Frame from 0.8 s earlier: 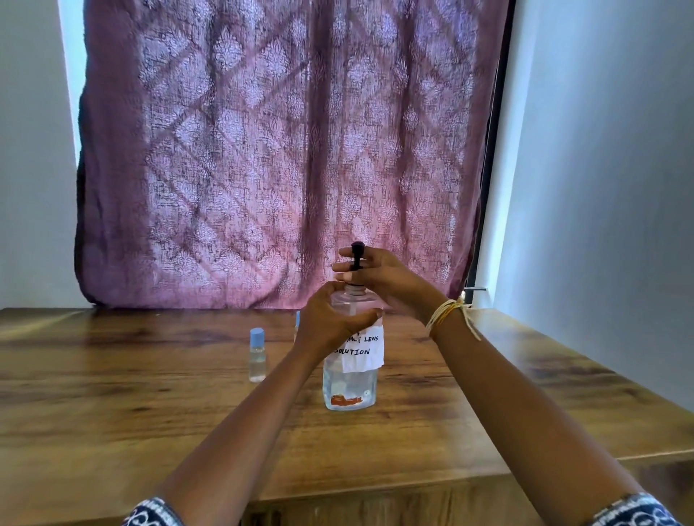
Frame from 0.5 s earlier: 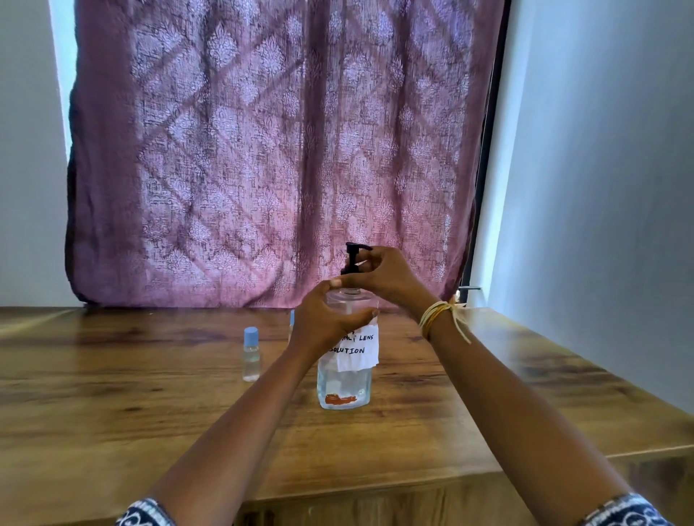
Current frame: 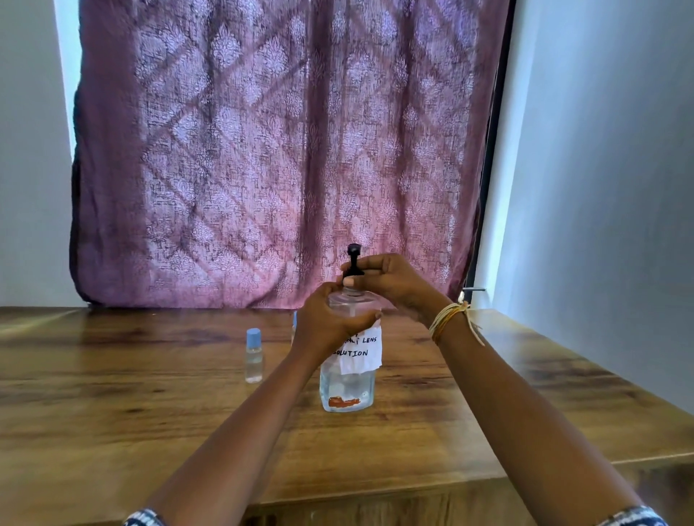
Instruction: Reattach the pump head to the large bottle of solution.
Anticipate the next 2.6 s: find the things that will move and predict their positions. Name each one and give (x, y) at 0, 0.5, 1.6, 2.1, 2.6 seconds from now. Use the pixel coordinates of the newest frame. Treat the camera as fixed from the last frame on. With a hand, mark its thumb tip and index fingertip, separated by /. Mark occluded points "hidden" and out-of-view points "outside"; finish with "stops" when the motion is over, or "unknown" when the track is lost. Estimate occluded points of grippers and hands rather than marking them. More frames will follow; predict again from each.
black pump head: (354, 266) (354, 266) (353, 266) (349, 258) (344, 253)
large clear labeled solution bottle: (350, 351) (350, 349) (350, 350) (346, 330) (341, 318)
left hand: (377, 314)/(353, 288) (377, 312)/(351, 290) (359, 384)/(337, 333) (327, 376)/(318, 353) (323, 370)/(321, 350)
right hand: (345, 285)/(342, 275) (353, 281)/(344, 270) (353, 333)/(361, 300) (345, 370)/(347, 338) (336, 363)/(346, 331)

